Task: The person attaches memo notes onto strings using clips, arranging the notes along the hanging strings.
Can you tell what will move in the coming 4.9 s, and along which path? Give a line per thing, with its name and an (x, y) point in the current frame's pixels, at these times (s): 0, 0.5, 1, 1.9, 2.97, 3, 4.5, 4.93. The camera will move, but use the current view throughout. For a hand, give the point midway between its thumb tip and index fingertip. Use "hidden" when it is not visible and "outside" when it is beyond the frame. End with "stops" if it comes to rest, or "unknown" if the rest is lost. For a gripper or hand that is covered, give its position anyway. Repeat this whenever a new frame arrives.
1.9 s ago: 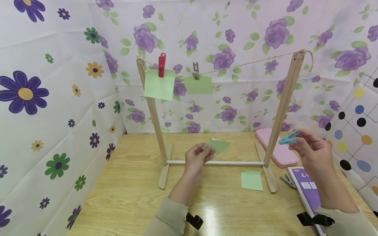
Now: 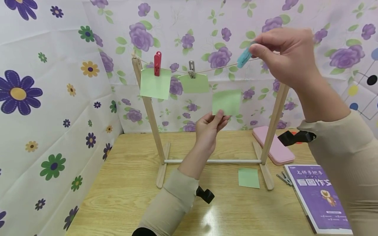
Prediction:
green memo note: (226, 103) (227, 95) (228, 90) (228, 88) (229, 87) (229, 87) (231, 86) (230, 84)
light blue clothespin: (245, 56) (235, 57) (231, 63) (231, 69) (231, 69) stops
left hand: (219, 111) (221, 106) (220, 102) (220, 100) (222, 97) (222, 97) (223, 98) (224, 100)
right hand: (247, 50) (233, 47) (228, 52) (227, 61) (227, 64) (227, 64) (268, 90) (268, 123)

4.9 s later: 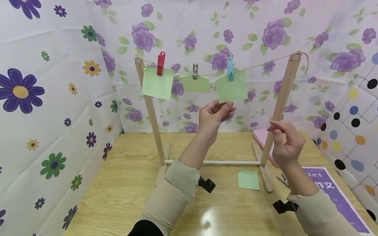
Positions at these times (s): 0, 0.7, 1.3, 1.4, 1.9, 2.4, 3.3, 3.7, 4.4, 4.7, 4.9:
green memo note: (249, 180) (249, 180) (249, 180) (249, 180) (249, 179) (242, 188) (232, 171) (228, 161) (243, 141) (247, 135) (250, 132)
gray clothespin: (283, 180) (283, 180) (283, 180) (283, 180) (285, 180) (284, 179) (287, 172) (293, 170) (303, 142) (308, 131) (309, 121)
left hand: (226, 101) (228, 109) (236, 163) (237, 167) (238, 173) (230, 188) (225, 173) (220, 160) (233, 143) (236, 137) (238, 135)
right hand: (269, 125) (276, 145) (276, 169) (277, 172) (275, 181) (273, 178) (283, 167) (288, 163) (296, 139) (300, 128) (301, 118)

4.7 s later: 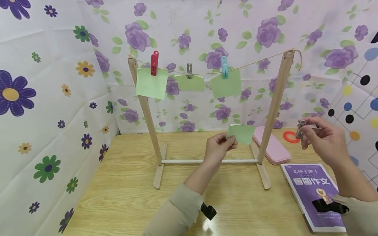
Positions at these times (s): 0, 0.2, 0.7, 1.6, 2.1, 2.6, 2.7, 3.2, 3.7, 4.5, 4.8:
green memo note: (241, 134) (245, 131) (253, 120) (262, 100) (261, 95) (260, 90) (260, 89) (260, 85) (262, 84) stops
gray clothespin: (300, 129) (300, 120) (293, 89) (277, 50) (269, 53) (268, 58) (268, 58) (269, 59) (268, 62) stops
left hand: (232, 136) (234, 133) (240, 124) (248, 110) (247, 105) (247, 101) (247, 100) (247, 97) stops
right hand: (295, 126) (296, 116) (295, 81) (278, 37) (269, 40) (267, 45) (267, 45) (268, 47) (265, 50) (264, 54) (264, 55)

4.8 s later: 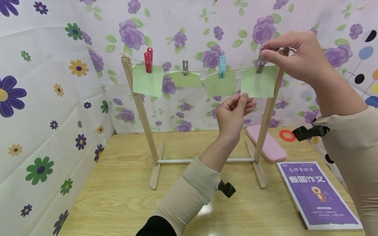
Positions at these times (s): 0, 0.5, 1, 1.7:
left hand: (244, 94) (246, 95) (248, 95) (239, 115)
right hand: (259, 54) (259, 46) (268, 47) (293, 55)

